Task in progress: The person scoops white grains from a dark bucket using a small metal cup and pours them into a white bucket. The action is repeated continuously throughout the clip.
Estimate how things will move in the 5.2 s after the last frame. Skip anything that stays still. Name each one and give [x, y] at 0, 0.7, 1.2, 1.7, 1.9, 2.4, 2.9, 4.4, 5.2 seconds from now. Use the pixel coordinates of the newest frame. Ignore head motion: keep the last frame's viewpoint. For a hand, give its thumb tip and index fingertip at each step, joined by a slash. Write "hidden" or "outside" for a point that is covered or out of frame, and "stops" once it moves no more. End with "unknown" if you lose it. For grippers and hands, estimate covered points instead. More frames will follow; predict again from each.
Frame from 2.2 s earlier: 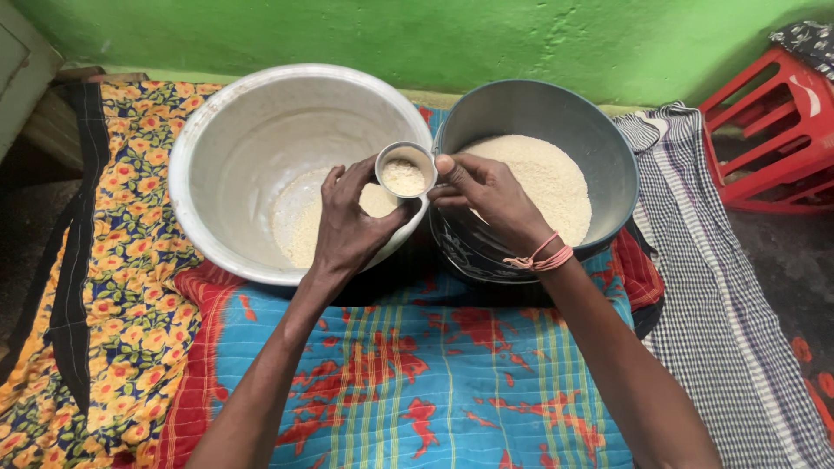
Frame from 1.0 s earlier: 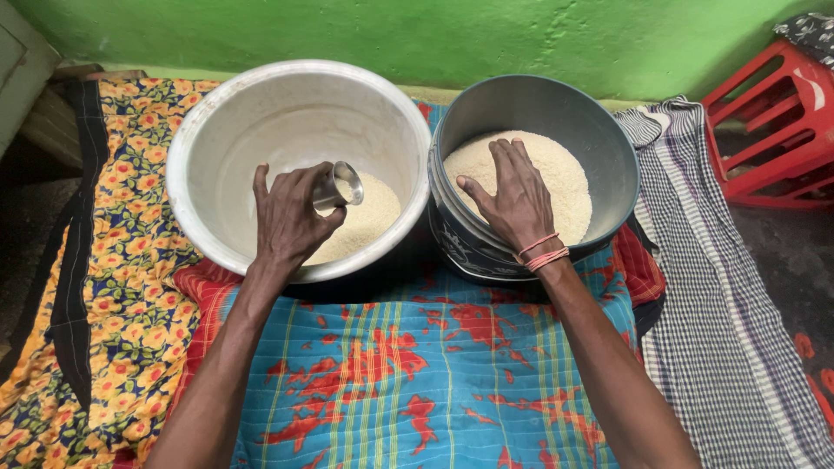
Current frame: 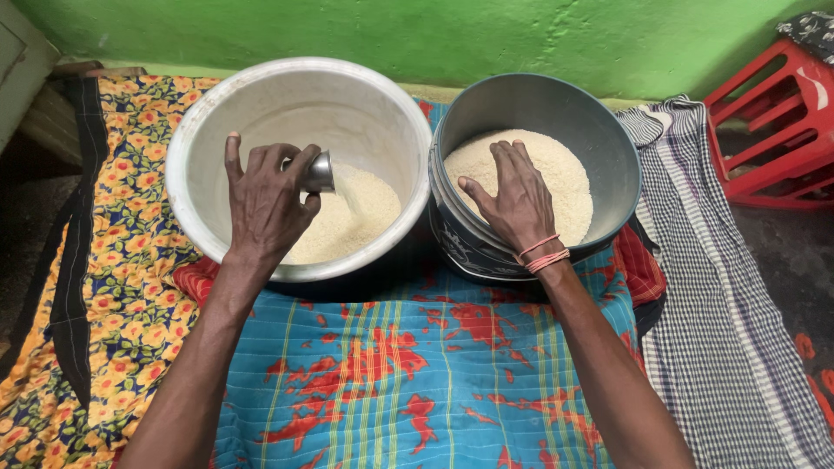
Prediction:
small metal cup: [314, 173] [306, 162] [307, 156] [384, 136] [438, 144] [470, 156] [496, 132] [489, 214] [491, 154]
left hand: [312, 196]/[316, 151] [291, 186]/[308, 139] [289, 178]/[308, 134] [397, 174]/[367, 116] [444, 184]/[421, 121] [475, 189]/[455, 133] [465, 200]/[453, 151] [472, 202]/[438, 143] [473, 201]/[438, 142]
right hand: [461, 182]/[495, 149] [461, 181]/[496, 149] [461, 181]/[497, 149] [467, 167]/[497, 145] [486, 157]/[491, 141] [508, 145]/[480, 152] [531, 132]/[507, 134] [483, 204]/[484, 215] [515, 136]/[494, 143]

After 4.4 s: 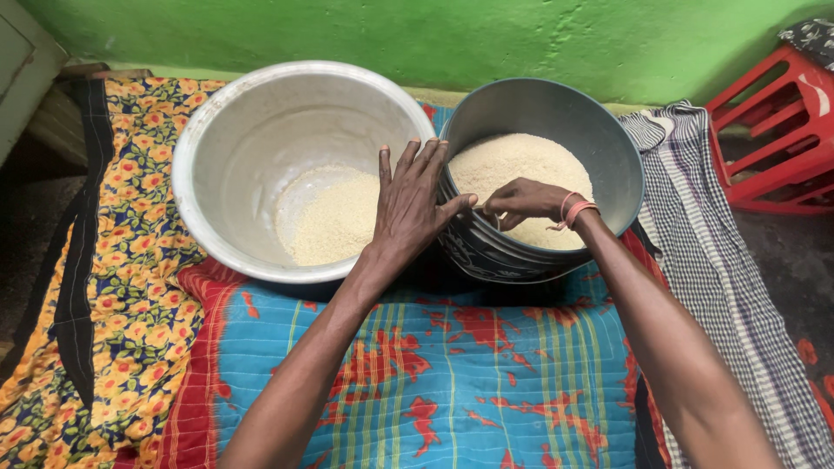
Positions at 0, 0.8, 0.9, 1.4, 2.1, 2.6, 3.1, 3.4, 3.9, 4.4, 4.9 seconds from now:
small metal cup: [493, 216] [497, 157] [498, 150] [457, 127] [361, 137] [331, 171] [334, 171] [328, 164] [324, 160] [317, 158] [311, 159]
left hand: [477, 204]/[444, 145] [479, 202]/[444, 144] [479, 202]/[444, 143] [464, 177]/[426, 113] [380, 168]/[344, 117] [345, 197]/[322, 153] [335, 197]/[327, 146] [323, 189]/[327, 142] [317, 183]/[323, 137] [311, 177]/[321, 137] [300, 170]/[317, 144]
right hand: [487, 206]/[488, 217] [521, 139]/[499, 146] [523, 133]/[500, 142] [490, 110]/[461, 125] [454, 156]/[482, 133] [455, 164]/[483, 138] [454, 166]/[482, 141] stops

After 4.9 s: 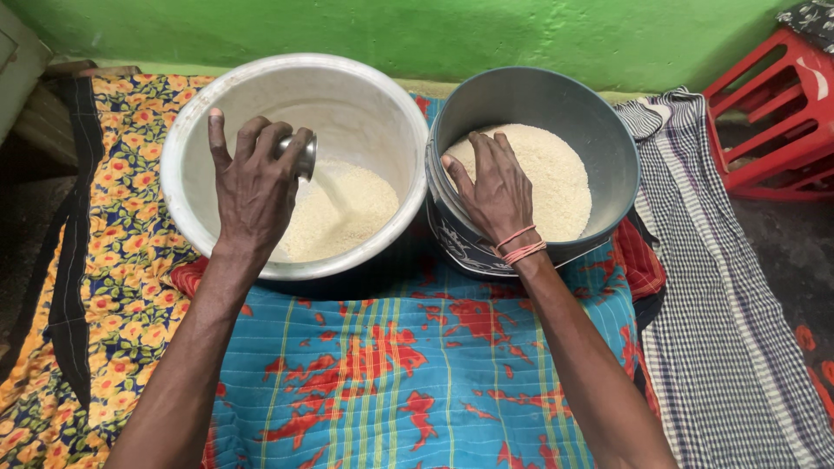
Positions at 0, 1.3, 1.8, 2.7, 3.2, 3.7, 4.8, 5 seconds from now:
small metal cup: [301, 155] [450, 143] [504, 112] [508, 177] [491, 212] [479, 176] [436, 120] [413, 117]
left hand: [291, 167]/[306, 140] [454, 180]/[434, 120] [462, 173]/[439, 133] [461, 175]/[439, 135] [460, 178]/[438, 139] [457, 178]/[438, 138] [448, 161]/[410, 105] [434, 148]/[395, 97]
right hand: [446, 161]/[472, 138] [491, 132]/[459, 144] [542, 117]/[509, 126] [497, 186]/[521, 167] [480, 219]/[484, 217] [494, 155]/[480, 170] [472, 101]/[442, 121] [457, 103]/[421, 124]

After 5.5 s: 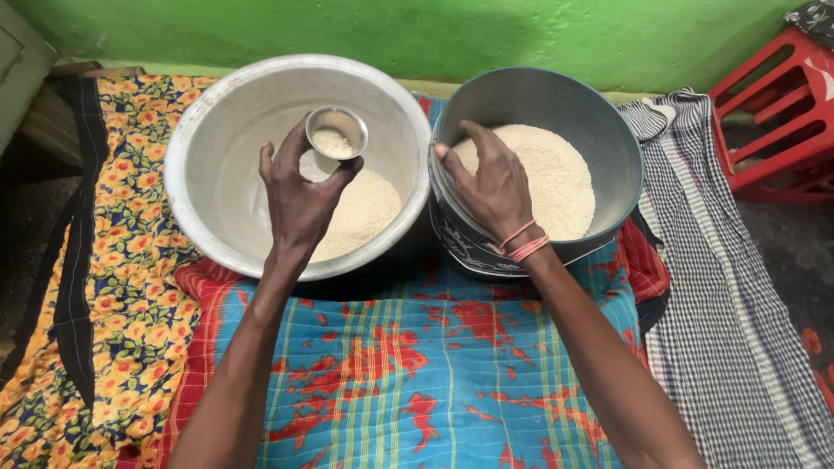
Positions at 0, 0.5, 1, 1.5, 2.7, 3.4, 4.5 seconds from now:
small metal cup: [335, 137] [321, 158] [322, 166] [317, 159] [309, 152] [436, 135] [532, 168]
left hand: [362, 166]/[321, 119] [342, 183]/[304, 141] [337, 189]/[313, 147] [315, 182]/[315, 137] [311, 180]/[304, 129] [444, 175]/[418, 112] [484, 203]/[445, 146]
right hand: [438, 150]/[466, 127] [434, 164]/[461, 143] [435, 165]/[466, 140] [435, 167]/[465, 145] [434, 169]/[466, 144] [481, 132]/[451, 136] [535, 182]/[535, 152]

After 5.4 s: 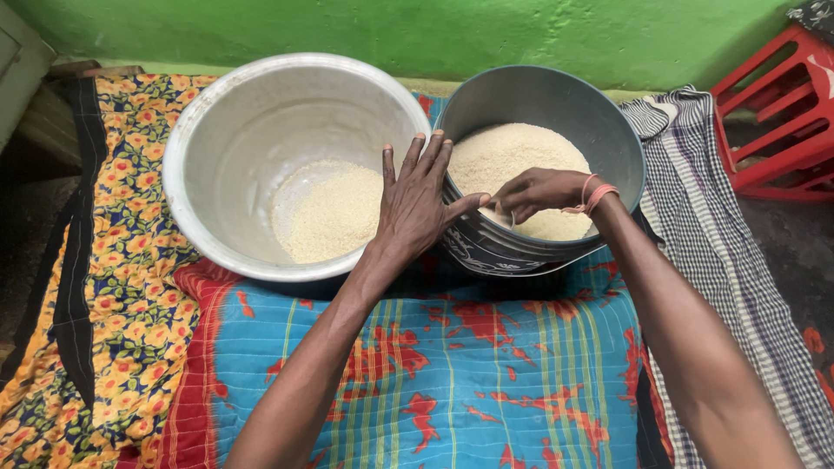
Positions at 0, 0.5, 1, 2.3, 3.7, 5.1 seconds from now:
small metal cup: [498, 212] [498, 166] [456, 132] [319, 142] [303, 144] [322, 138]
left hand: [488, 205]/[449, 145] [490, 205]/[450, 144] [479, 170]/[442, 115] [330, 171]/[315, 111] [298, 165]/[302, 123] [345, 170]/[306, 117]
right hand: [505, 205]/[496, 206] [513, 150]/[499, 164] [493, 114]/[461, 129] [424, 162]/[464, 125] [423, 164]/[461, 133] [426, 162]/[462, 134]

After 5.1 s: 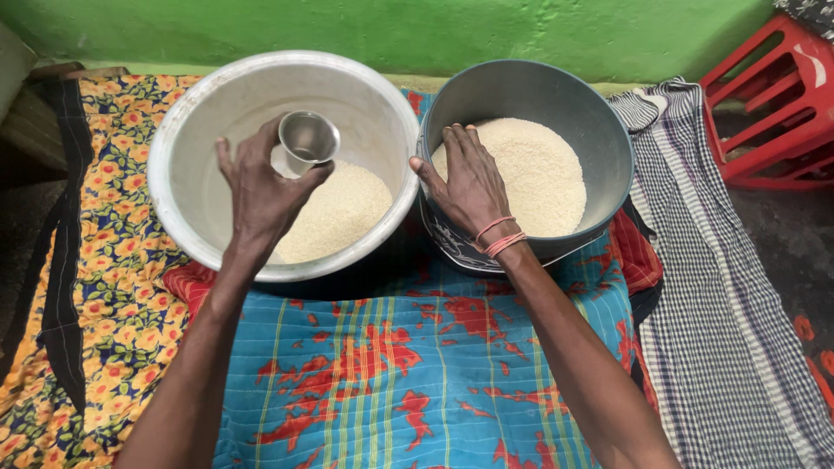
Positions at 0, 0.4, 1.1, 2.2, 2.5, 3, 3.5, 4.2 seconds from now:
small metal cup: [308, 141] [388, 135] [460, 140] [518, 221] [505, 190] [477, 140] [428, 130] [327, 146]
left hand: [332, 173]/[291, 120] [411, 170]/[378, 111] [460, 185]/[440, 114] [454, 188]/[434, 145] [454, 188]/[435, 147] [458, 184]/[436, 134] [442, 166]/[413, 103] [349, 175]/[320, 117]
right hand: [414, 162]/[450, 133] [433, 146]/[438, 143] [489, 131]/[467, 137] [519, 220]/[524, 211] [518, 173]/[517, 183] [504, 122]/[476, 138] [472, 112]/[439, 146] [401, 170]/[446, 118]

